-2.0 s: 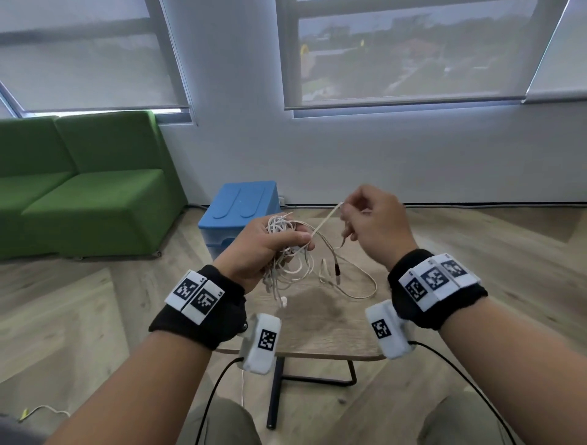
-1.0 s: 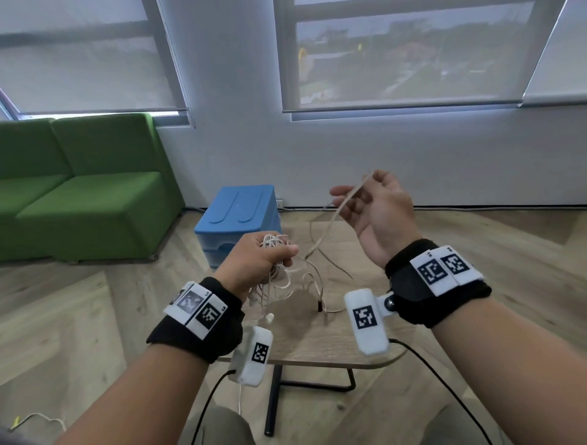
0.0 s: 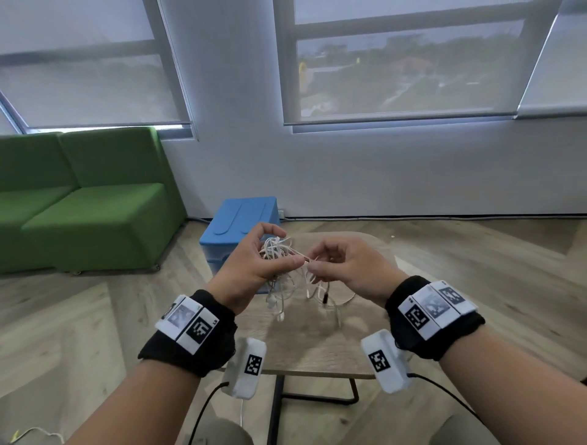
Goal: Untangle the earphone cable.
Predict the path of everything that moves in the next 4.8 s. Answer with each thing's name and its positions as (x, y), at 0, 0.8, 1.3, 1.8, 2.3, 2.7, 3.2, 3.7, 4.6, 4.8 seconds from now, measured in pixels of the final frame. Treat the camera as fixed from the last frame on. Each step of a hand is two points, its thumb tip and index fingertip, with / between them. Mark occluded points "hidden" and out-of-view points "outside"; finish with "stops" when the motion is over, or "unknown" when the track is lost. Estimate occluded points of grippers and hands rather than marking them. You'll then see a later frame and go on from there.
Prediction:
tangled white earphones: (284, 263) (292, 243) (298, 241) (308, 248) (311, 254) (313, 252) (314, 254) (310, 261) (308, 264) (303, 259)
left hand: (303, 261)/(286, 236) (305, 253)/(301, 222) (306, 245)/(288, 224) (307, 239)/(306, 230) (315, 251)/(313, 237) (302, 239)/(312, 234) (309, 240)/(308, 239) (309, 232)/(310, 233) (316, 239)/(314, 233) (318, 240)/(319, 234)
right hand: (309, 266)/(309, 262) (319, 236)/(318, 242) (319, 234)/(317, 238) (325, 237)/(318, 233) (322, 244)/(326, 236) (324, 241)/(322, 230) (330, 229)/(328, 223) (312, 234)/(308, 236) (338, 205)/(325, 204) (319, 211)/(323, 212)

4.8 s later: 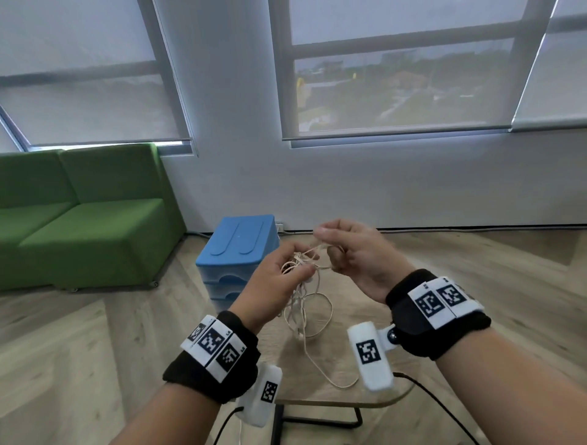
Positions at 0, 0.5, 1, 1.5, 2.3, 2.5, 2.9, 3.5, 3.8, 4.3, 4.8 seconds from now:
tangled white earphones: (301, 283) (295, 282) (307, 281) (301, 286) (298, 283) (297, 287) (299, 288) (283, 286) (294, 286) (285, 294) (279, 286)
left hand: (315, 262)/(316, 256) (295, 256)/(299, 260) (313, 254)/(313, 262) (304, 255)/(305, 264) (304, 255)/(302, 266) (300, 261)/(299, 271) (306, 262)/(306, 272) (287, 258)/(289, 269) (297, 258)/(298, 270) (288, 269)/(290, 276) (280, 260)/(290, 264)
right hand: (316, 233)/(320, 234) (360, 214)/(356, 225) (316, 258)/(315, 258) (349, 259)/(338, 242) (310, 260)/(301, 251) (332, 236)/(331, 242) (326, 266)/(309, 241) (390, 228)/(384, 231) (330, 260)/(315, 226) (366, 200)/(359, 207) (346, 255)/(345, 259)

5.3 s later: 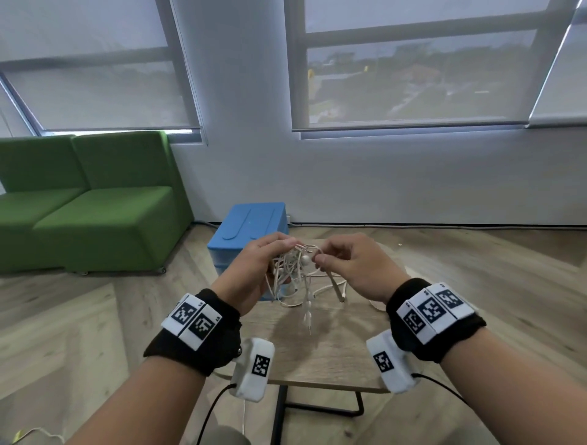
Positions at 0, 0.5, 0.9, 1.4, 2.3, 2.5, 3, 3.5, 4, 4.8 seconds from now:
tangled white earphones: (293, 272) (298, 278) (299, 282) (305, 285) (304, 283) (310, 282) (316, 279) (318, 277) (316, 274) (325, 271)
left hand: (293, 241)/(302, 249) (297, 247)/(313, 251) (303, 249)/(317, 257) (307, 252)/(321, 262) (300, 244)/(307, 257) (317, 259)/(317, 258) (316, 251)/(320, 240) (318, 252)/(319, 254) (314, 251)/(322, 253) (315, 245)/(324, 254)
right hand: (315, 259)/(314, 263) (325, 248)/(322, 254) (313, 252)/(312, 251) (312, 256)/(309, 249) (301, 261)/(316, 265) (318, 261)/(320, 263) (325, 260)/(323, 261) (321, 252)/(318, 245) (329, 247)/(329, 242) (341, 244)/(347, 239)

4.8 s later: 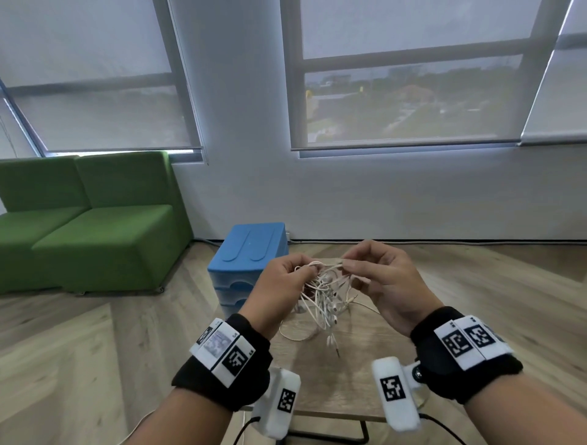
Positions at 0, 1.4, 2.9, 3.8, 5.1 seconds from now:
tangled white earphones: (326, 294) (326, 293) (307, 306) (301, 309) (304, 321)
left hand: (316, 267)/(324, 276) (312, 271)/(325, 279) (303, 271)/(314, 274) (304, 277)/(310, 279) (314, 285)/(316, 286)
right hand: (341, 267)/(347, 262) (376, 237)/(384, 241) (353, 238)/(368, 249) (370, 272)/(366, 267) (349, 253)/(349, 260)

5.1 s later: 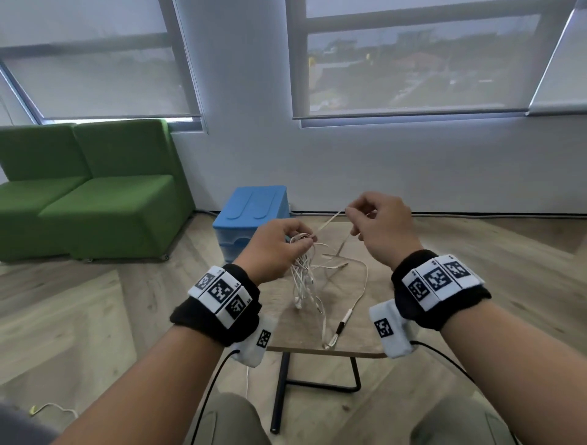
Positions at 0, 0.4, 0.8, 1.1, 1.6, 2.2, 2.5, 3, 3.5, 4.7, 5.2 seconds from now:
tangled white earphones: (304, 271) (312, 268) (310, 266) (302, 277) (299, 273) (302, 268) (303, 264) (282, 230) (291, 213) (312, 248) (292, 221)
left hand: (313, 238)/(315, 239) (323, 233)/(322, 237) (322, 233)/(320, 237) (314, 248)/(314, 251) (312, 242)/(308, 249) (313, 238)/(320, 242) (304, 220)/(317, 232) (272, 192)/(285, 200) (283, 190)/(287, 182) (319, 244)/(321, 229) (283, 205)/(286, 216)
right hand: (348, 209)/(347, 215) (328, 234)/(322, 232) (324, 228)/(330, 234) (378, 166)/(382, 172) (392, 163)/(393, 171) (390, 169)/(395, 181) (401, 182)/(412, 193) (361, 226)/(373, 218) (328, 261)/(312, 230) (363, 183)/(352, 191) (355, 219)/(346, 223)

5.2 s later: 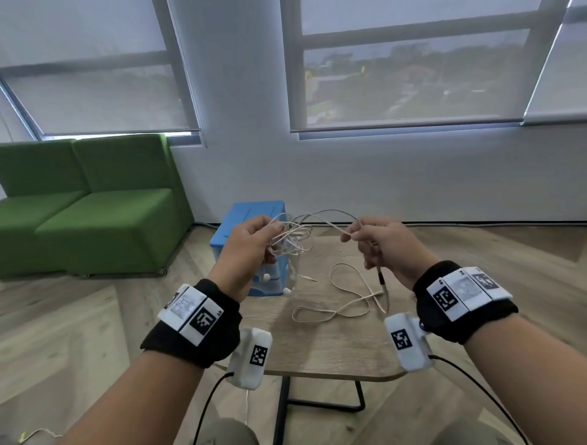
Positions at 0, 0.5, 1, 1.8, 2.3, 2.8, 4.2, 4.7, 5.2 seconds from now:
tangled white earphones: (290, 239) (294, 246) (308, 242) (314, 255) (316, 259) (313, 261) (326, 261) (323, 261) (314, 260)
left hand: (281, 223)/(284, 235) (293, 248)/(294, 223) (296, 231)/(290, 202) (304, 235)/(310, 218) (309, 244)/(311, 241) (318, 253)/(321, 239) (313, 250)/(312, 248) (309, 243)/(315, 242) (310, 252)/(309, 236)
right hand: (355, 236)/(346, 240) (343, 219)/(335, 222) (314, 250)/(316, 230) (324, 250)/(323, 244) (333, 234)/(337, 234) (323, 247)/(329, 260) (359, 224)/(366, 232) (331, 251)/(338, 226) (332, 237)/(343, 224)

